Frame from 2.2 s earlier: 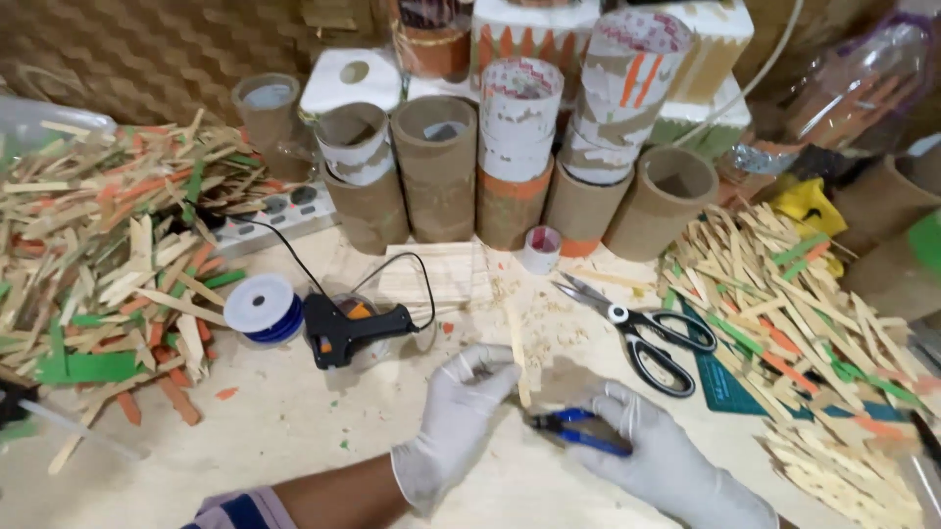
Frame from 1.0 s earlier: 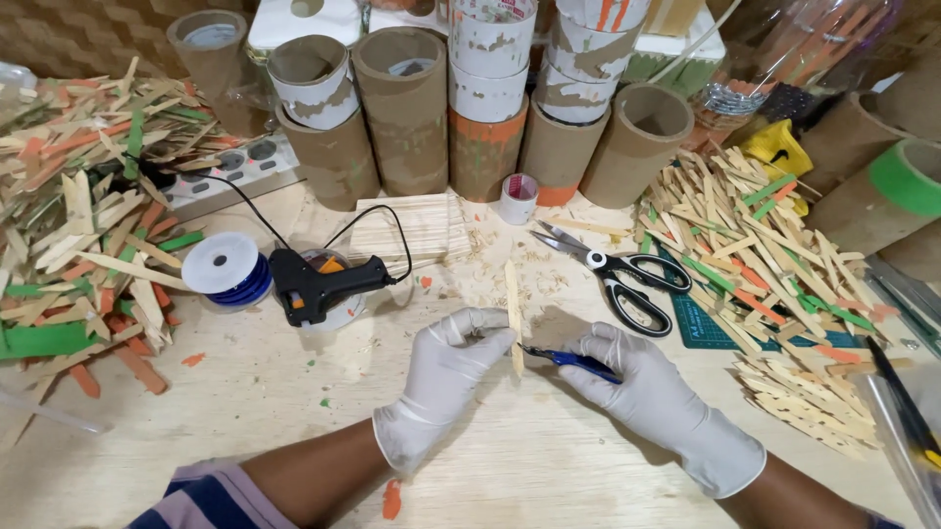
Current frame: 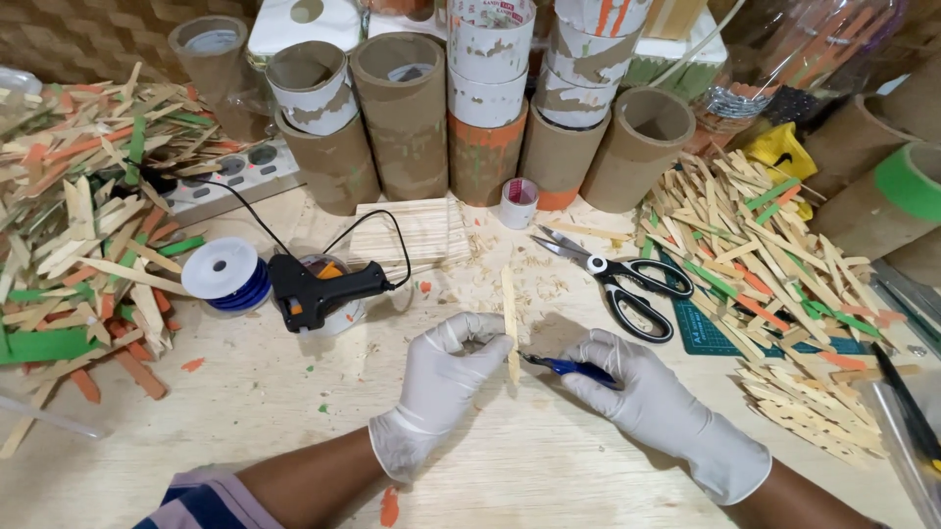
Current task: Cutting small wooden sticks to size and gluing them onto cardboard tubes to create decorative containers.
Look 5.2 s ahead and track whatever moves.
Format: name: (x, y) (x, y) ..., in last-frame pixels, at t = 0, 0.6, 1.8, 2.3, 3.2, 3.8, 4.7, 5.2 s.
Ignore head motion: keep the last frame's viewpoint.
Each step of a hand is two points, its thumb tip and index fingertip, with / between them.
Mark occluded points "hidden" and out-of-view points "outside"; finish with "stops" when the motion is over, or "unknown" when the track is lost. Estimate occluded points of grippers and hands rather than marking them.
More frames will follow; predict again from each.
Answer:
flat wooden craft stick: (510, 323) (513, 326) (511, 325) (522, 343) (529, 350) (533, 399) (482, 300) (501, 322)
blue-handled cutting pliers: (568, 367) (571, 372) (572, 363) (578, 364) (583, 371) (585, 385) (614, 323) (585, 342)
left hand: (508, 341)/(509, 328) (514, 346)/(512, 330) (502, 345)/(507, 329) (519, 360)/(520, 341) (521, 369)/(521, 343) (529, 386)/(533, 385) (477, 307)/(476, 302) (501, 324)/(493, 316)
right hand: (564, 378)/(554, 367) (566, 382)/(552, 370) (569, 378)/(572, 338) (567, 380)/(558, 360) (573, 385)/(566, 360) (574, 395)/(569, 356) (602, 336)/(592, 313) (548, 378)/(560, 343)

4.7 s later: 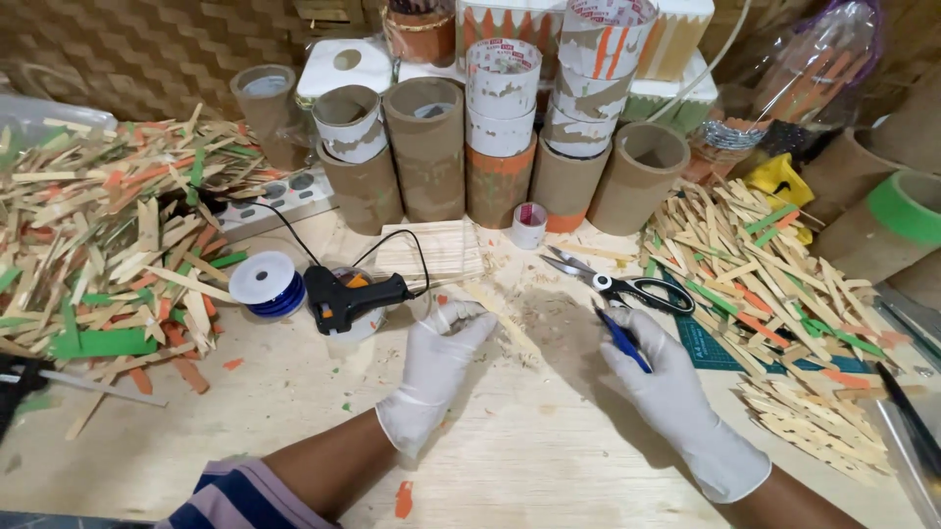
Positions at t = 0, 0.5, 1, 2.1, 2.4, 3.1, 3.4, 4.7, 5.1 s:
flat wooden craft stick: (497, 314) (514, 335) (535, 338) (509, 317) (533, 326) (543, 332) (545, 335) (540, 347) (542, 357)
blue-handled cutting pliers: (619, 336) (592, 354) (608, 340) (593, 367) (570, 379) (571, 391) (574, 395) stops
left hand: (492, 320)/(491, 316) (514, 336)/(506, 329) (523, 350)/(513, 339) (524, 350)/(525, 353) (523, 365)/(523, 358) (528, 375)/(528, 372) (531, 378)/(530, 374) (528, 385)/(526, 388) (530, 391)/(532, 392)
right hand: (608, 348)/(599, 328) (557, 387)/(569, 354) (572, 368)/(587, 359) (574, 381)/(573, 377) (569, 393)/(556, 378) (570, 397)/(559, 397) (570, 397)/(563, 404) (569, 400)/(570, 381) (574, 412)/(574, 377)

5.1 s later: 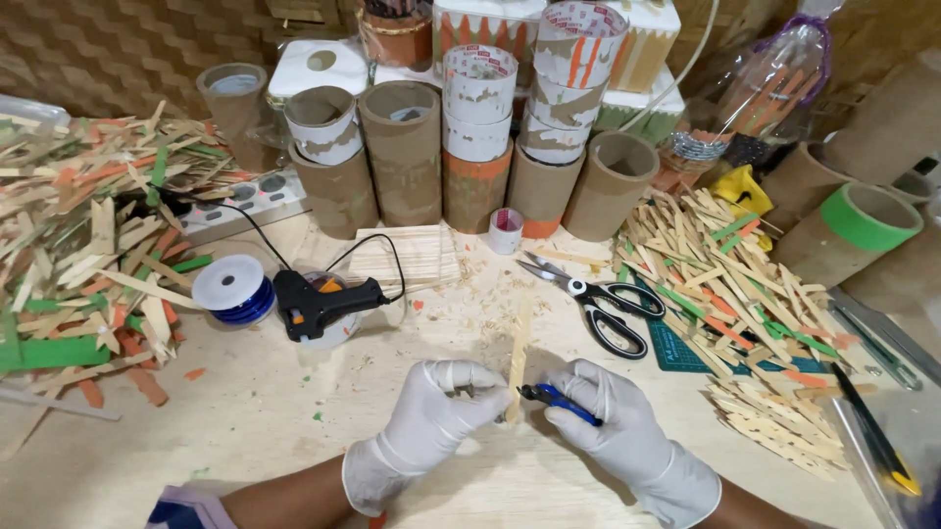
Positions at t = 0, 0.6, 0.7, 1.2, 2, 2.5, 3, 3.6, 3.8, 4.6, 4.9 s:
flat wooden craft stick: (519, 360) (517, 354) (512, 341) (476, 308) (510, 345) (501, 366) (498, 327) (500, 362) (501, 375) (508, 392) (506, 395)
blue-handled cutting pliers: (556, 398) (594, 339) (592, 337) (562, 391) (581, 366) (574, 366) (562, 364) (546, 377) (543, 376) (551, 388) (550, 391)
left hand: (507, 394)/(509, 395) (504, 392)/(505, 394) (501, 379)/(500, 377) (482, 346)/(482, 337) (503, 370)/(505, 363) (483, 327)/(503, 336) (493, 345)/(496, 332) (505, 374)/(508, 356) (506, 375)/(503, 355) (511, 392)/(509, 367) (510, 392)/(507, 367)
right hand: (550, 414)/(550, 379) (585, 352)/(593, 320) (577, 352)/(581, 333) (570, 380)/(581, 374) (557, 377)/(554, 365) (556, 380)/(541, 364) (555, 372)/(540, 362) (537, 388)/(523, 371) (536, 391)/(525, 368) (544, 398)/(527, 376) (542, 400)/(527, 392)

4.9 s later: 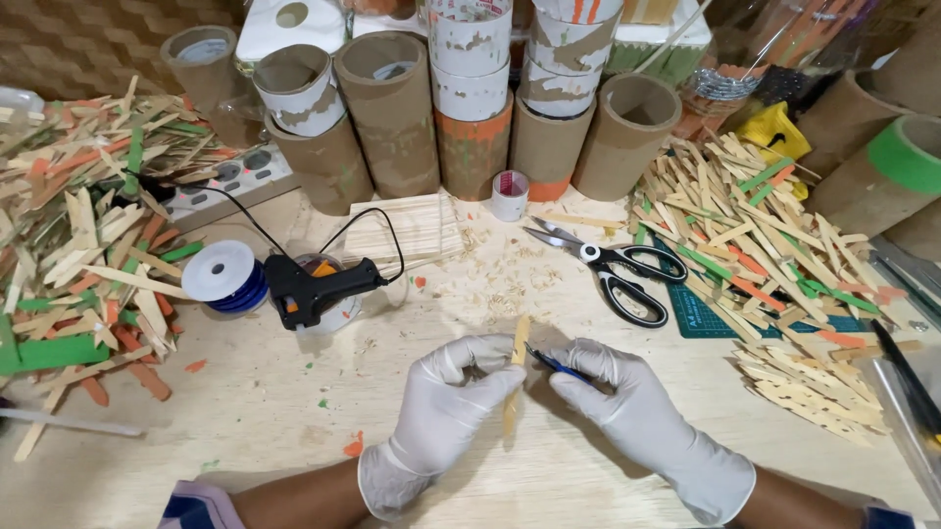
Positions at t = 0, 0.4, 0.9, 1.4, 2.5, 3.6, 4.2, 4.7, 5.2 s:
flat wooden craft stick: (516, 376) (517, 377) (515, 388) (515, 393) (530, 402) (528, 430) (524, 354) (538, 352) (510, 331)
blue-handled cutting pliers: (563, 369) (562, 367) (561, 373) (561, 380) (577, 345) (613, 324) (559, 375) (570, 360) (563, 361)
left hand: (520, 373)/(516, 346) (521, 375)/(518, 345) (504, 354)/(506, 347) (506, 360)/(505, 347) (518, 359)/(520, 344) (533, 379)/(535, 369) (506, 337)/(507, 324) (527, 361)/(525, 346) (511, 348)/(512, 337)
right hand: (554, 378)/(538, 370) (558, 377)/(541, 355) (553, 388)/(544, 356) (553, 393)/(541, 366) (557, 371)/(547, 349) (585, 337)/(587, 336) (536, 399)/(535, 372) (544, 388)/(536, 346) (553, 371)/(544, 363)

